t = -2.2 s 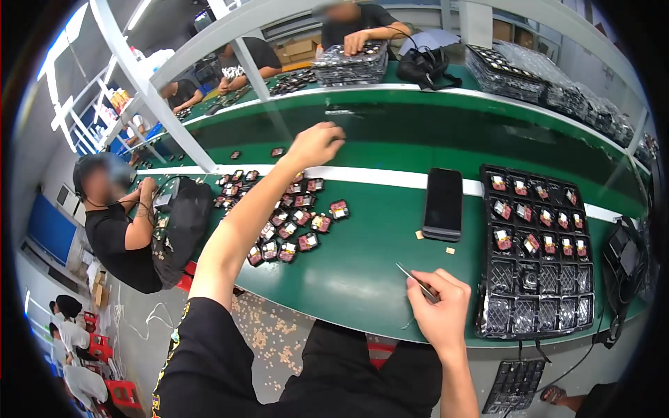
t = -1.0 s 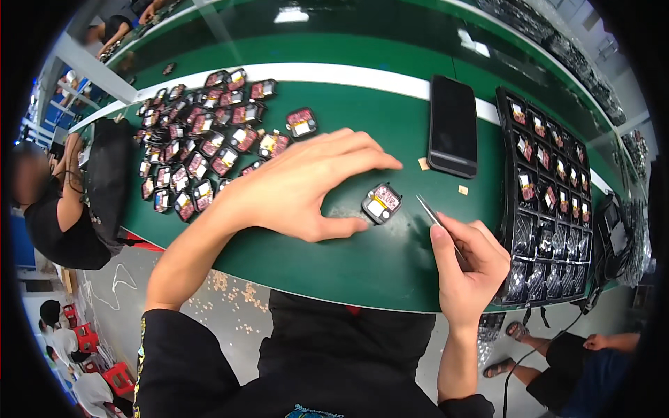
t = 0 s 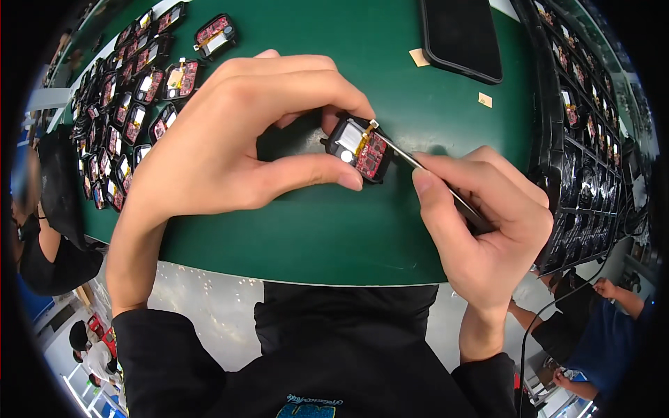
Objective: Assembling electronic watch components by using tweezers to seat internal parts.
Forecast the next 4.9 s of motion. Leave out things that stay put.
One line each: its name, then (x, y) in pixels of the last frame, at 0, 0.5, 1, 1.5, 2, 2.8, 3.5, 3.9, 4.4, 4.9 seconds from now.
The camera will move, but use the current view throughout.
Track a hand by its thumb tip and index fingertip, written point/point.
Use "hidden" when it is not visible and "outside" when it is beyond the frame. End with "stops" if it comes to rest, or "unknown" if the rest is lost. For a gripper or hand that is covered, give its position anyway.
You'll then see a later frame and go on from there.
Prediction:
metal tweezers: (431, 178) (430, 176) (425, 171) (427, 176) (425, 180) (440, 167) (389, 150) (382, 171) (398, 166) (435, 155)
black watch case with red circuit board: (360, 147) (359, 145) (354, 145) (350, 150) (348, 155) (350, 151) (612, 181) (615, 195) stops
left hand: (337, 187)/(360, 119) (339, 189)/(357, 110) (330, 189)/(356, 112) (322, 201)/(351, 120) (326, 200)/(357, 126) (328, 188)/(354, 119) (596, 199)/(613, 162) (602, 181)/(612, 171) outside outside
right hand: (425, 178)/(423, 162) (426, 178)/(425, 151) (423, 174)/(419, 147) (421, 178)/(417, 157) (419, 182)/(412, 159) (433, 165)/(437, 151) (399, 156)/(388, 144) (381, 172)/(371, 144) (392, 169)/(391, 147) (428, 155)/(431, 140)

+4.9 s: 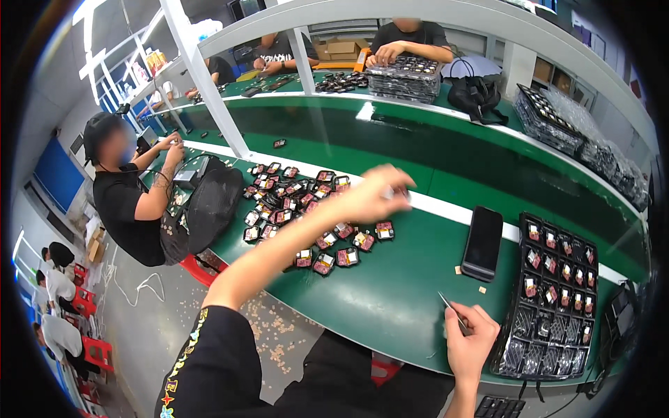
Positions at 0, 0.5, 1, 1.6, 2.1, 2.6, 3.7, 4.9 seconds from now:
metal tweezers: (454, 312) (466, 305) (457, 312) (451, 318) (450, 317) (445, 310) (445, 317) (455, 311)
black watch case with red circuit board: (397, 193) (424, 278) (423, 291) (426, 298) (425, 297) (424, 296) (420, 297) (422, 290)
left hand: (406, 205)/(410, 185) (422, 292)/(441, 262) (413, 305)/(429, 283) (409, 314)/(432, 289) (407, 315)/(430, 286) (405, 314)/(427, 284) (405, 310)/(423, 290) (416, 305)/(429, 282)
right hand: (450, 312)/(454, 305) (464, 307)/(465, 304) (454, 311)/(458, 305) (449, 318)/(451, 310) (446, 317)/(448, 306) (447, 314)/(448, 300) (441, 317)/(442, 306) (451, 308)/(454, 301)

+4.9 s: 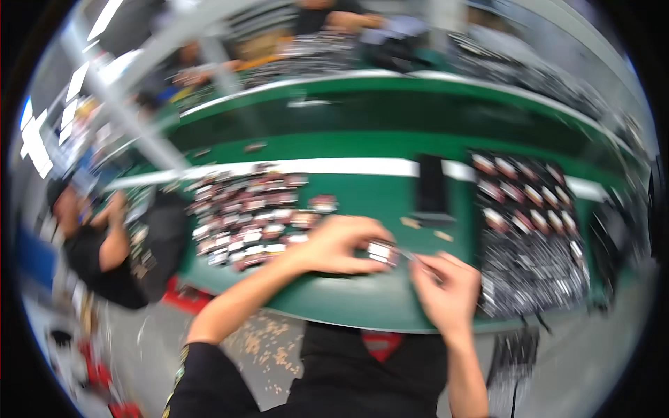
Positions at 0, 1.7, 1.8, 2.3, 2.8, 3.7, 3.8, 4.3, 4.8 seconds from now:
metal tweezers: (423, 266) (423, 261) (441, 255) (450, 252) (427, 262) (416, 275) (416, 274) (409, 270) (416, 274)
black watch case with red circuit board: (382, 253) (548, 257) stops
black watch case with red circuit board: (254, 147) hidden hidden (341, 246) (369, 242) (381, 265) stops
left hand: (382, 269)/(389, 243) (296, 143)/(293, 133) (336, 152)/(336, 138) (392, 266)/(403, 229) (374, 268)/(386, 236) (372, 287)/(387, 249) (372, 287)/(387, 249) (371, 285)/(383, 247) (371, 283)/(387, 252)
right hand: (419, 265)/(420, 256) (421, 261)/(423, 257) (440, 254)/(439, 252) (448, 253)/(445, 251) (427, 264)/(428, 254) (412, 276)/(410, 264) (413, 276)/(410, 263) (412, 274)/(406, 259) (414, 276)/(410, 264)

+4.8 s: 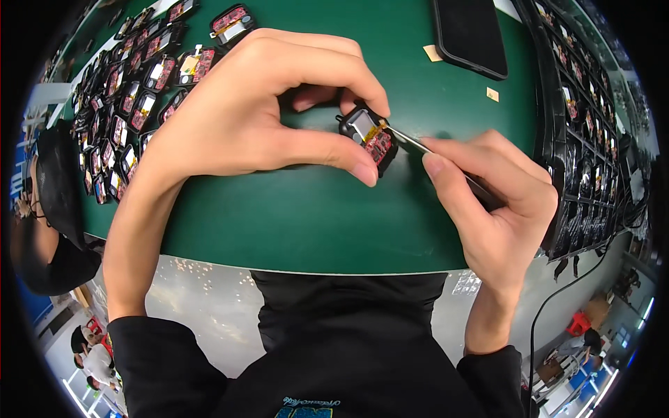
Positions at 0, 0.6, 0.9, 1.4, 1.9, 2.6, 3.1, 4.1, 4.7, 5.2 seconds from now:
metal tweezers: (441, 162) (442, 164) (438, 167) (438, 167) (435, 171) (453, 156) (444, 133) (428, 151) (467, 141) (463, 142)
black watch case with red circuit board: (368, 136) (370, 136) (369, 139) (367, 138) (363, 138) (358, 137) (497, 56) (606, 224) stops
black watch case with red circuit board: hidden hidden hidden hidden hidden hidden hidden hidden (309, 6) (359, 122)
left hand: (349, 178)/(381, 112) (351, 175)/(386, 114) (353, 181)/(382, 122) (351, 183)/(379, 117) (350, 184)/(376, 119) (353, 171)/(369, 110) (483, 114)/(497, 28) outside (314, 36)/outside (344, 170)/(360, 62)
right hand: (435, 165)/(429, 142) (432, 161)/(429, 146) (430, 164)/(426, 147) (425, 163)/(425, 146) (425, 169)/(424, 151) (446, 148)/(449, 126) (446, 136)/(445, 118) (426, 153)/(422, 132) (464, 136)/(464, 124) (455, 137)/(456, 125)

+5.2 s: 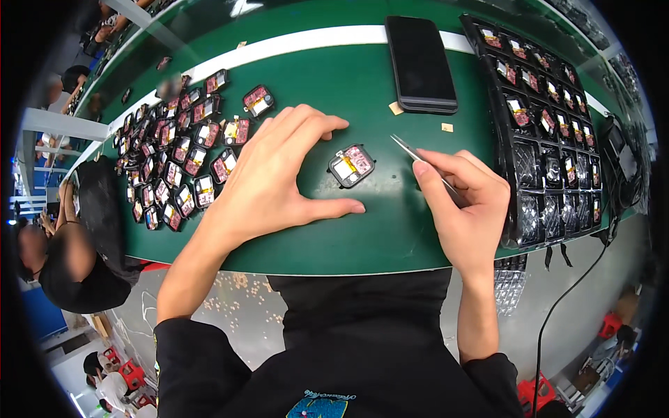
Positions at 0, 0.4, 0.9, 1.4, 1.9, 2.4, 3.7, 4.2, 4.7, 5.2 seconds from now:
metal tweezers: (429, 169) (423, 178) (409, 193) (411, 192) (411, 194) (412, 196) (408, 198) (407, 200) (398, 202) (398, 204)
black watch case with red circuit board: (351, 166) (359, 174) (358, 184) (358, 179) (355, 184) (355, 186) (352, 189) (352, 190) (351, 195) (353, 198)
left hand: (345, 202)/(346, 125) (346, 196)/(356, 148) (348, 214)/(361, 162) (344, 209)/(355, 158) (340, 216)/(356, 162) (343, 215)/(356, 166) (343, 219)/(351, 171) (343, 220)/(351, 170) (338, 223)/(350, 173) (340, 232)/(349, 174)
right hand: (422, 166)/(422, 157) (415, 178)/(416, 162) (407, 192)/(400, 181) (407, 190)/(399, 172) (407, 192)/(397, 178) (406, 196)/(397, 184) (407, 199)/(395, 187) (406, 198)/(394, 189) (409, 211)/(400, 189) (409, 210)/(398, 192)

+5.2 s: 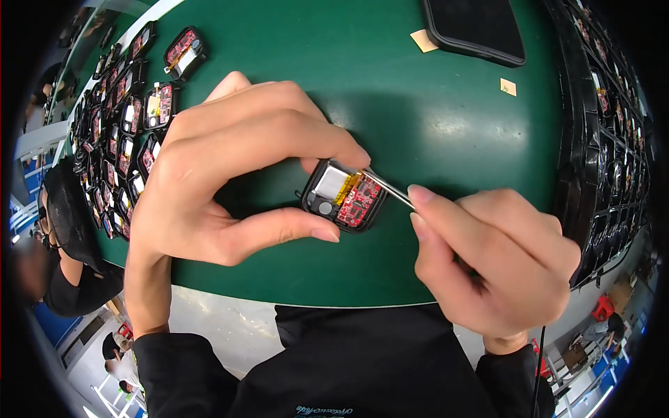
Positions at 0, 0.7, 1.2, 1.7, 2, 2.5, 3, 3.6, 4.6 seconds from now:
metal tweezers: (418, 209) (432, 195) (433, 199) (437, 203) (439, 207) (426, 206) (428, 211) (423, 210) (420, 213)
black watch case with red circuit board: (344, 195) (344, 182) (340, 182) (340, 185) (341, 183) (346, 175) (348, 180) (362, 167) (361, 168)
left hand: (325, 247)/(336, 156) (335, 253)/(339, 140) (335, 239)/(338, 146) (335, 242)/(336, 151) (326, 229)/(335, 149) (327, 224)/(341, 141) (330, 223)/(349, 145) (334, 203)/(362, 132) (338, 200)/(361, 134)
right hand: (433, 214)/(422, 194) (434, 201)/(425, 180) (437, 202)/(424, 182) (433, 200)/(423, 184) (434, 204)/(424, 188) (427, 196)/(416, 180) (425, 204)/(415, 191) (421, 199)/(417, 182) (414, 210)/(416, 204)

